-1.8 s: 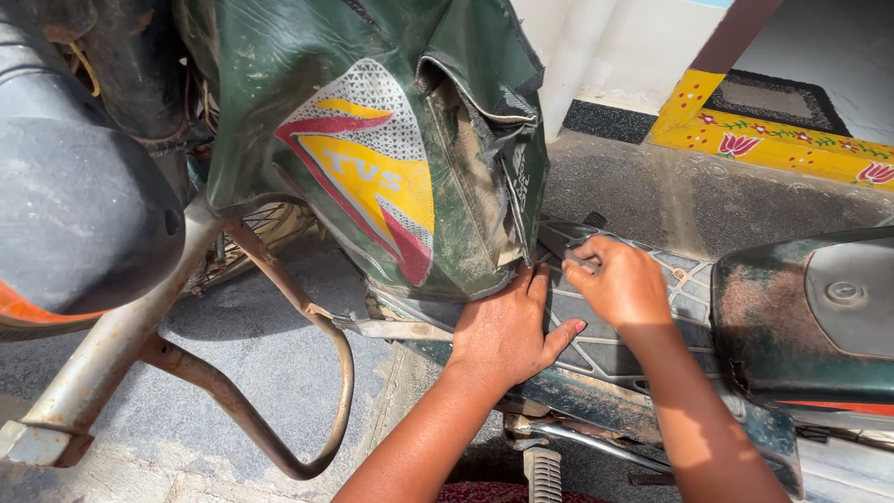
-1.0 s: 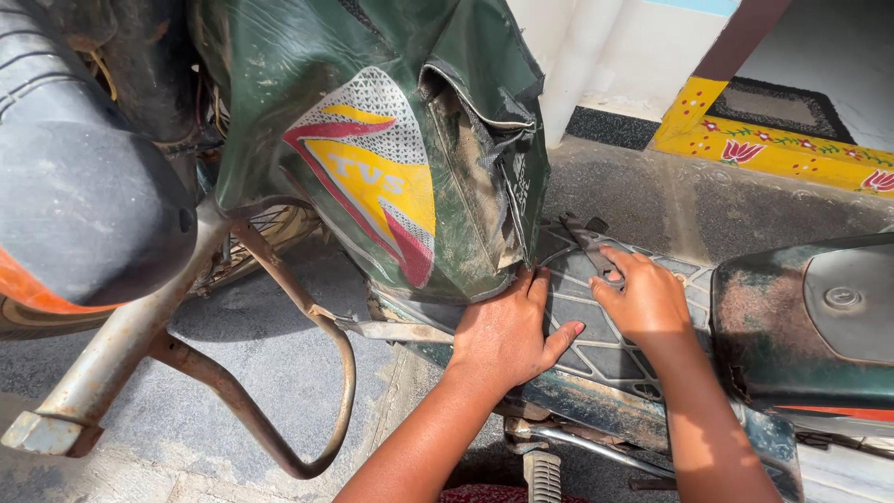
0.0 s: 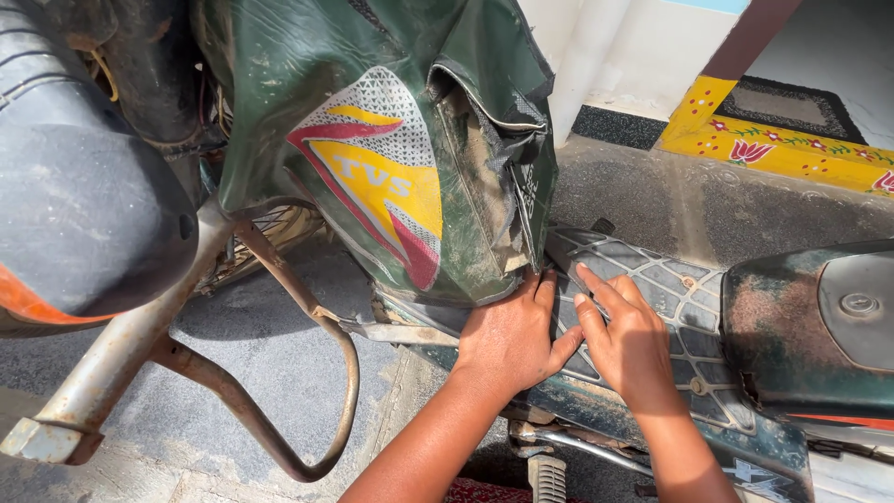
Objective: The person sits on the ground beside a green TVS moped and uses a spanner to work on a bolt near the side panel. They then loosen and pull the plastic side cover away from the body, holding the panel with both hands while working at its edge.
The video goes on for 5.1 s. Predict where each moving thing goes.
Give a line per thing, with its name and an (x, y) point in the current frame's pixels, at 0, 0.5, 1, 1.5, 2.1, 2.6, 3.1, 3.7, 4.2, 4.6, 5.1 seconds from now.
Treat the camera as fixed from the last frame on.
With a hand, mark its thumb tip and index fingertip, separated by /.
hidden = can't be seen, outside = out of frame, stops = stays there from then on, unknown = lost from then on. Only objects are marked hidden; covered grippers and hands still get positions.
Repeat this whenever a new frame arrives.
flat rusty metal spanner: (573, 271) (569, 265) (582, 244) (568, 196) (613, 221) (600, 281) (587, 278) (585, 271) (576, 279) (578, 275) (585, 273)
right hand: (578, 301)/(580, 268) (576, 295)/(577, 264) (602, 267)/(594, 241) (584, 199)/(566, 183) (645, 220)/(645, 201) (610, 302)/(612, 281) (587, 308)/(594, 276) (587, 305)/(595, 275) (574, 309)/(585, 276) (580, 309)/(590, 275) (586, 308)/(595, 276)

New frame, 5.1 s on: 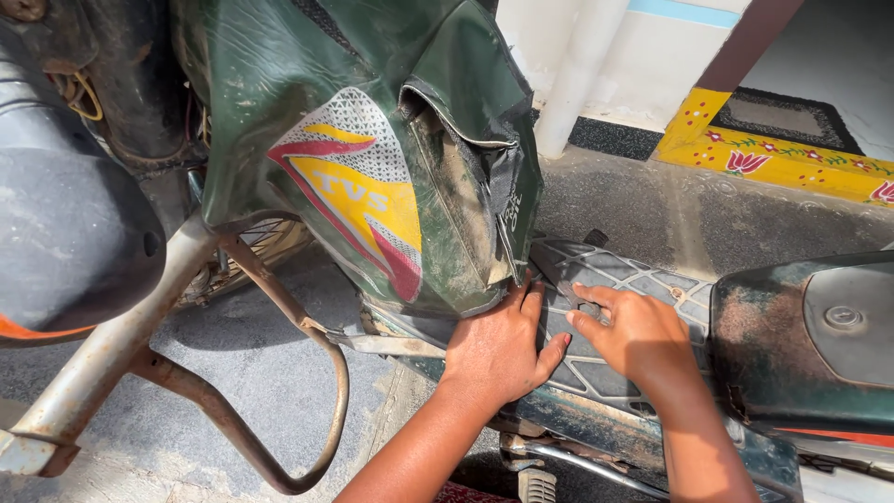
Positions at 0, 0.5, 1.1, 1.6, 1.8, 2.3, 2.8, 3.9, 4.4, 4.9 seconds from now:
flat rusty metal spanner: (568, 286) (573, 241) (552, 182) (603, 314) (590, 319) stops
left hand: (565, 335)/(533, 280) (566, 333)/(533, 279) (566, 330)/(532, 277) (577, 337)/(538, 283) (583, 340)/(535, 281) (585, 347)/(534, 282) (580, 345)/(533, 280) (583, 351)/(527, 284) (581, 358)/(527, 284) (580, 358)/(529, 281)
right hand: (573, 320)/(583, 287) (604, 254)/(593, 232) (571, 175)/(553, 160) (620, 272)/(604, 263) (552, 245)/(551, 238) (547, 239)/(543, 225) (550, 237)/(551, 240) (553, 242)/(560, 243) (557, 243)/(560, 250) (563, 241)/(561, 243)

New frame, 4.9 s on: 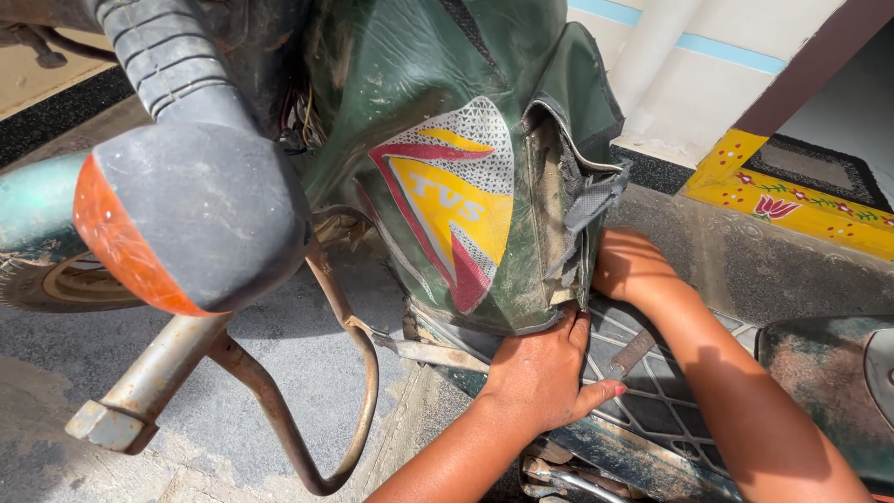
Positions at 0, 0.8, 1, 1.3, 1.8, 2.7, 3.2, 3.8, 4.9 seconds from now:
left hand: (623, 389)/(575, 304) (623, 384)/(574, 304) (623, 384)/(574, 306) (624, 384)/(575, 306) (627, 383)/(576, 304) (590, 432)/(587, 323) (603, 423)/(590, 335) stops

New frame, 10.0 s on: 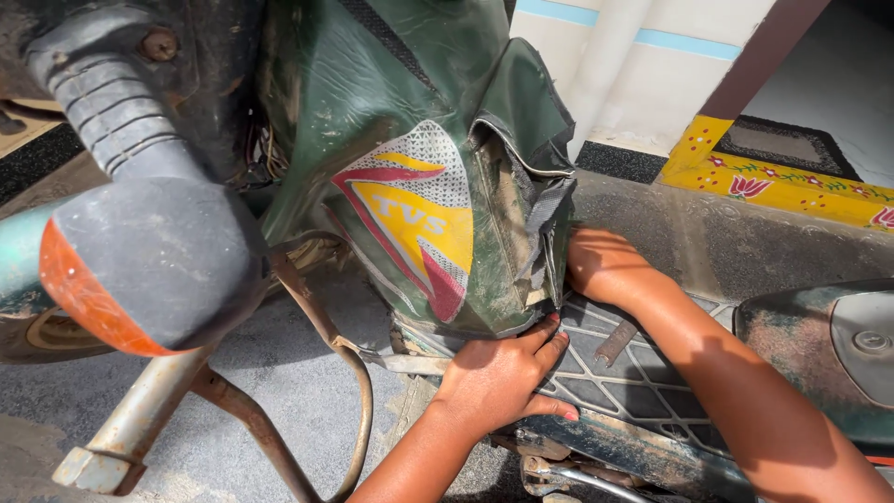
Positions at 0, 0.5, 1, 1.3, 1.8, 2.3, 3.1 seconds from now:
right hand: (582, 266)/(582, 264) (573, 268)/(581, 274) (567, 266)/(571, 266) (565, 269)/(566, 267) (573, 261)/(575, 258) (563, 263)/(565, 264) (574, 265)/(578, 265)

